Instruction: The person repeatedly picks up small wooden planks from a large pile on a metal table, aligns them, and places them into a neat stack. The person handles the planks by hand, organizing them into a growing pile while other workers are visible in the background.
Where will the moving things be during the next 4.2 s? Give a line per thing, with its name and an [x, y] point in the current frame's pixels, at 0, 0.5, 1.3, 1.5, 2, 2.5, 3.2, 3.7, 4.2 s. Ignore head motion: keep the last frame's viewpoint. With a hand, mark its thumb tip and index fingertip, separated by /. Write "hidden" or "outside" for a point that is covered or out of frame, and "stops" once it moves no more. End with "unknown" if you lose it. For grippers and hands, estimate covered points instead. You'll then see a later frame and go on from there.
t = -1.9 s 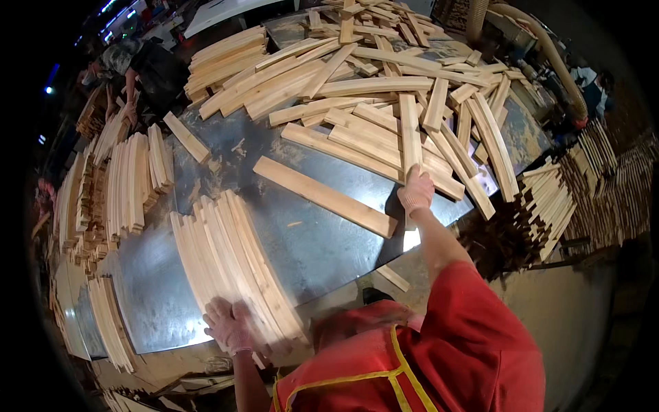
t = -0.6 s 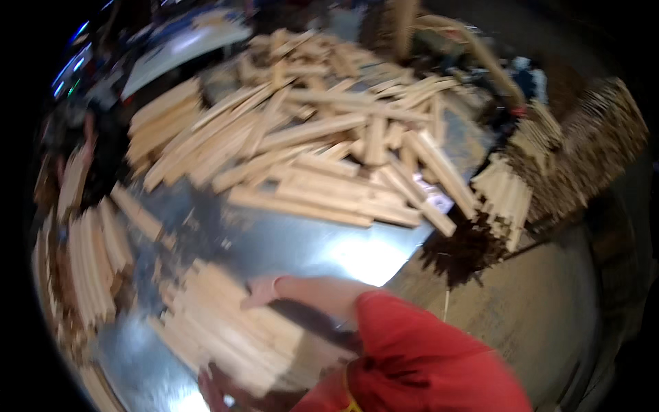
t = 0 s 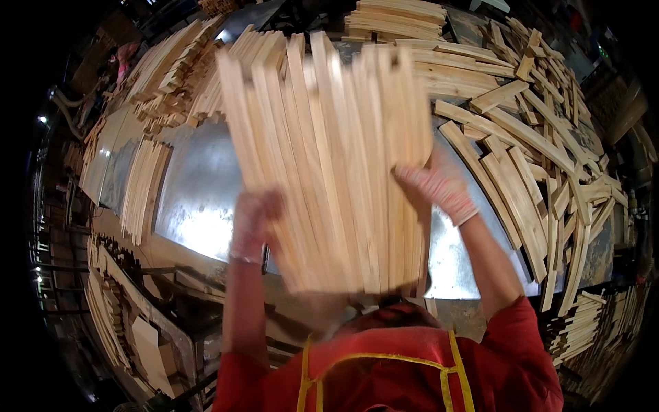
large bundle of curved wooden planks: [335, 170] [327, 216] [296, 221] [290, 219] [312, 213] stops
wooden plank: [481, 180] [481, 180] [481, 180] [481, 180] [481, 180] [452, 201] hidden hidden hidden
wooden plank: [515, 211] [515, 211] [515, 211] [515, 211] [506, 227] [439, 238] hidden hidden hidden
wooden plank: [561, 134] [561, 134] [561, 134] [561, 134] [561, 134] [561, 134] [561, 134] [557, 168] [454, 228]
left hand: [273, 189]/[269, 176] [275, 231]/[274, 210] [239, 226]/[239, 225] [248, 227]/[229, 215] [439, 262]/[429, 240] [402, 248]/[397, 237] [342, 245]/[335, 225] [426, 255]/[418, 228] [436, 249]/[432, 239]
right hand: [395, 168]/[402, 140] [385, 246]/[389, 212] [328, 261]/[347, 233] [449, 207]/[456, 187] [484, 265]/[488, 245] [445, 272]/[453, 259] [553, 217]/[550, 216] [547, 215]/[532, 213] [487, 269]/[484, 271]

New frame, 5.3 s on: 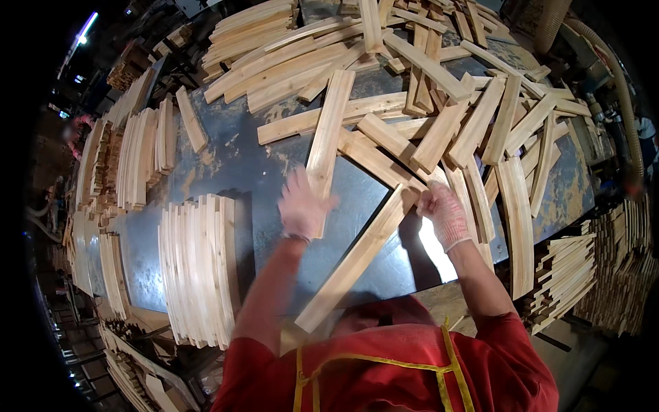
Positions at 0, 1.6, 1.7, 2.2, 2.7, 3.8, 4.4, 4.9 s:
small bundle of curved wooden planks: hidden hidden hidden hidden hidden hidden [266, 267] [269, 252]
wooden plank: hidden [404, 175] [395, 195] hidden hidden hidden hidden hidden
wooden plank: hidden [405, 185] [405, 185] [386, 189] [286, 235] [249, 265] hidden hidden
wooden plank: hidden [467, 219] [467, 219] [447, 229] [402, 195] [387, 216] hidden hidden
left hand: [328, 199]/[297, 164] [334, 258]/[330, 231] [365, 248]/[363, 232] [398, 256]/[380, 238] [294, 312]/[279, 296] [264, 310]/[239, 302] [266, 335]/[271, 329] [257, 259]/[241, 258]
right hand: [433, 181]/[425, 189] [365, 262]/[359, 271] [384, 294]/[382, 295] [433, 242]/[459, 221] [385, 260]/[409, 236] [373, 198]/[387, 166] [271, 248]/[283, 225] [269, 240]/[287, 225]

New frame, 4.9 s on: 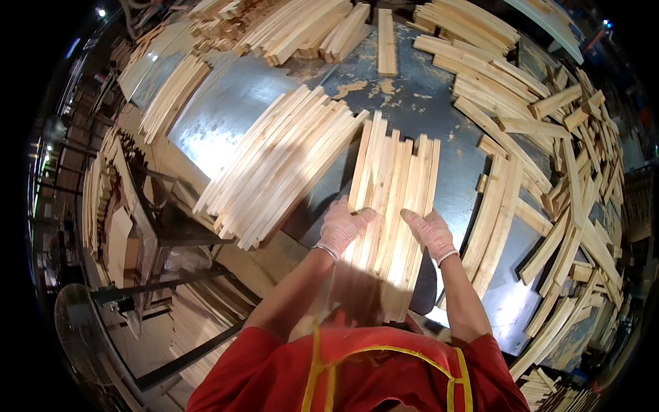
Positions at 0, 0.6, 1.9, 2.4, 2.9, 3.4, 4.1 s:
large bundle of curved wooden planks: [278, 165] [278, 165] [261, 160] [249, 147] stops
wooden plank: [386, 41] [386, 41] [386, 41] [391, 45] [337, 170] hidden hidden
pair of wooden planks: [492, 227] [492, 227] [492, 227] [492, 227] [489, 221] [470, 221] hidden
left hand: [375, 215]/[346, 197] [343, 201]/[338, 162] [197, 150]/[194, 156] [230, 145]/[228, 128] [324, 194]/[329, 185] [274, 203]/[272, 175] [298, 193]/[295, 171]
right hand: [404, 209]/[415, 208] [428, 229]/[444, 201] [280, 201]/[304, 197] [386, 75]/[399, 73] [491, 221]/[503, 230] [441, 240]/[475, 233] [432, 277]/[444, 265]

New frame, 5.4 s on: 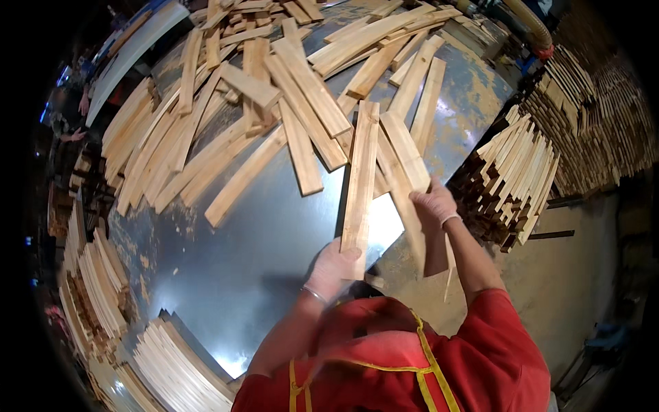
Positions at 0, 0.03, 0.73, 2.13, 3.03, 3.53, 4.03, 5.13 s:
wooden plank: [360, 187] [354, 192] [193, 359] hidden hidden hidden hidden hidden
wooden plank: [414, 180] [407, 188] [225, 332] hidden hidden hidden hidden hidden
wooden plank: hidden hidden hidden [276, 282] [199, 346] hidden hidden hidden
wooden plank: hidden hidden [345, 234] [345, 234] [354, 225] [246, 263] [220, 297] hidden
wooden plank: hidden hidden hidden [277, 108] [284, 118] [288, 115] [224, 284] hidden
left hand: [352, 253]/[355, 248] [349, 258]/[352, 252] [245, 399]/[231, 400] [285, 318]/[274, 309] [222, 361]/[199, 357] [270, 291]/[276, 285] [238, 323]/[247, 311] [238, 330]/[206, 321]
right hand: [412, 193]/[423, 177] [406, 202]/[414, 184] [229, 339]/[226, 324] [278, 126]/[273, 127] [343, 219]/[364, 191] [295, 135]/[301, 138] [285, 332]/[273, 324] [233, 156]/[235, 162]

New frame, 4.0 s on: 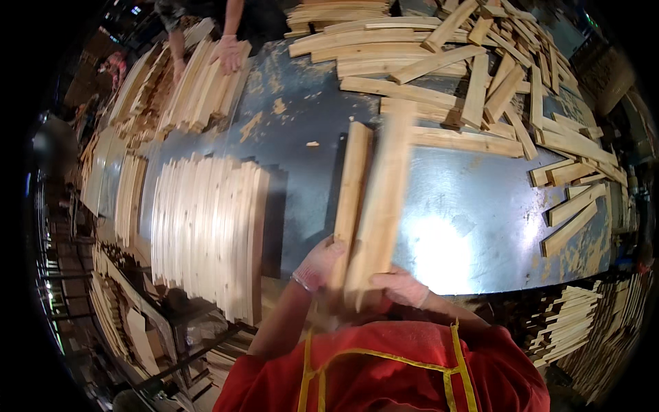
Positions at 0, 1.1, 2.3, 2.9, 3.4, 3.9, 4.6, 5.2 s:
wooden plank: [463, 142] [464, 139] [333, 195] [278, 213] hidden hidden hidden hidden
wooden plank: [475, 91] [475, 91] [381, 117] [301, 210] hidden hidden hidden hidden
wooden plank: [505, 93] [505, 93] [505, 93] [505, 93] [456, 95] [374, 168] [319, 210] hidden
wooden plank: [438, 113] [438, 113] [438, 113] [438, 113] [438, 113] [441, 150] [415, 225] [385, 203]
wooden plank: [402, 93] [402, 93] [402, 93] [402, 93] [402, 93] [438, 137] [427, 189] hidden
left hand: [348, 243]/[355, 239] [321, 242]/[302, 209] [334, 253]/[313, 233] [295, 258]/[279, 242] [352, 232]/[330, 205] [367, 237]/[350, 214] [310, 285]/[296, 262] [327, 281]/[304, 255]
right hand: [375, 285]/[364, 268] [462, 125]/[461, 131] [424, 163]/[431, 133] [309, 291]/[312, 286] [443, 109]/[444, 112] [477, 151]/[477, 128] [432, 203]/[437, 181] [367, 230]/[375, 207]

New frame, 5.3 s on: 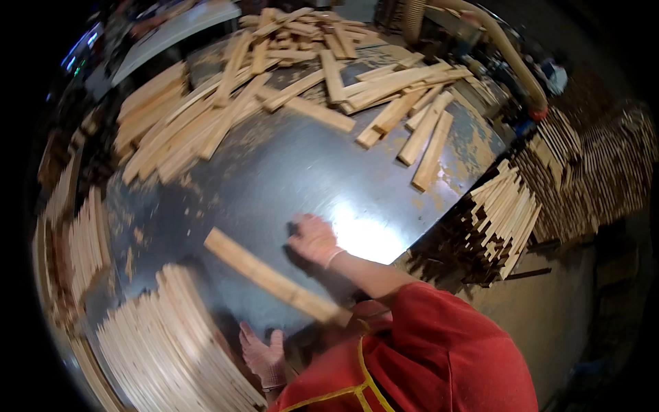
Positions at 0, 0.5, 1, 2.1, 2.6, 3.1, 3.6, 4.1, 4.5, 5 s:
wooden plank: [276, 280] [284, 235] [352, 186] hidden hidden hidden hidden hidden hidden hidden
wooden plank: [424, 129] [425, 130] [381, 196] hidden hidden hidden hidden hidden hidden hidden
wooden plank: hidden hidden [442, 104] [442, 104] [436, 100] [413, 131] [364, 170] [336, 196] [331, 220] [331, 220]
wooden plank: hidden [404, 84] [404, 84] [404, 84] [402, 77] [391, 117] [314, 195] [318, 211] [252, 241] [225, 318]
wooden plank: hidden hidden hidden hidden hidden hidden [418, 112] [418, 112] [410, 119] [415, 154]
left hand: [276, 334]/[242, 324] [287, 265]/[265, 241] [364, 241]/[346, 208] [223, 331]/[199, 328] [354, 116]/[347, 93] [386, 185]/[371, 174] [334, 272]/[314, 253] [342, 263]/[306, 250] [296, 302]/[266, 293] [308, 296]/[272, 281]
right hand: [293, 238]/[297, 224] [403, 152]/[415, 143] [416, 167]/[430, 160] [379, 188]/[381, 187] [416, 110]/[423, 117] [400, 150]/[401, 152] [368, 208]/[368, 213] [349, 293]/[350, 293] [380, 147]/[394, 128] [411, 157]/[409, 148]

